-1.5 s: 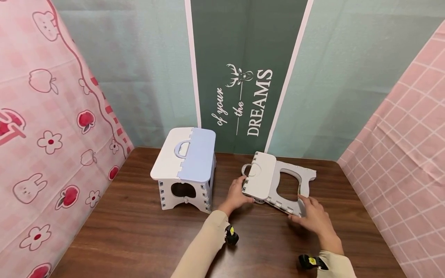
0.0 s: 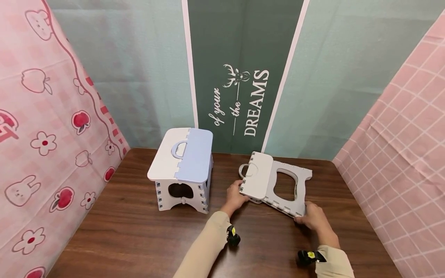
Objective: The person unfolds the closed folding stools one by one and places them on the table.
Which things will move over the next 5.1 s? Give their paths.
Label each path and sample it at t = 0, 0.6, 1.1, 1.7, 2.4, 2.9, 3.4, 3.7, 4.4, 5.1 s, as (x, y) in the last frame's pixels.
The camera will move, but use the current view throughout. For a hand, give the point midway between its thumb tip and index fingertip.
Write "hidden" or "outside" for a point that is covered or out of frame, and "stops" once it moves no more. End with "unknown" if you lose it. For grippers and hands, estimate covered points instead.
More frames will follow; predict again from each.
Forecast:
gray and white folding stool: (273, 183) (273, 184) (273, 183) (270, 181) (265, 180) (264, 179) (263, 178) (262, 177) stops
left hand: (250, 191) (250, 192) (250, 191) (247, 192) (243, 190) (242, 188) (243, 186) (244, 184) (249, 181) (254, 179)
right hand: (307, 213) (308, 215) (307, 214) (304, 214) (298, 214) (294, 213) (292, 214) (289, 215) (284, 216) (279, 216)

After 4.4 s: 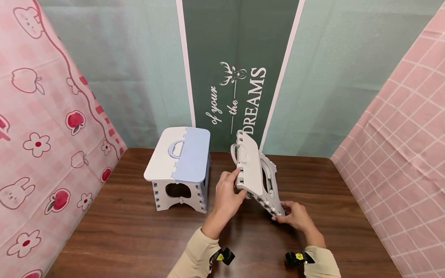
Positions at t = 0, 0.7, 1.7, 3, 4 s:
gray and white folding stool: (259, 174) (257, 173) (258, 172) (265, 171) (270, 171)
left hand: (246, 180) (251, 178) (262, 177) (279, 177) (289, 179)
right hand: (282, 214) (277, 214) (272, 215) (273, 220) (272, 219)

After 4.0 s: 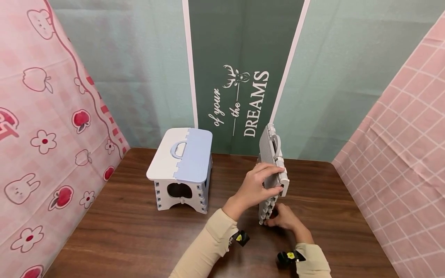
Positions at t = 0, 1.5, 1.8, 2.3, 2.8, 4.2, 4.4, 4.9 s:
left hand: (289, 181) (290, 181) (289, 181) (289, 181) (287, 182) (270, 199) stops
right hand: (272, 221) (278, 211) (276, 212) stops

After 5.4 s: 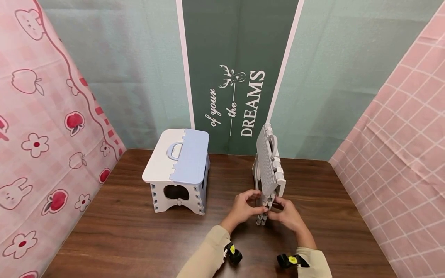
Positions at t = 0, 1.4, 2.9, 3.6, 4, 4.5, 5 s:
left hand: (270, 204) (267, 204) (261, 201) (258, 200) stops
right hand: (272, 210) (282, 209) (291, 208) (293, 207) stops

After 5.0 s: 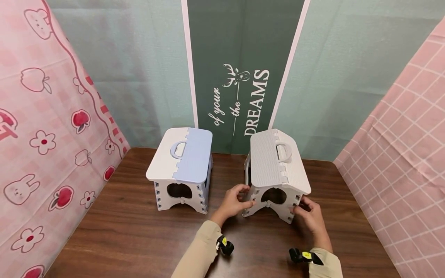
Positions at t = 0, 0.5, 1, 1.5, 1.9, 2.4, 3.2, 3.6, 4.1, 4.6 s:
left hand: (258, 199) (258, 198) (259, 190) (262, 184) (271, 183) (276, 181) stops
right hand: (299, 207) (298, 207) (303, 203) (316, 195) (312, 189) (301, 184) (293, 180) (292, 181) stops

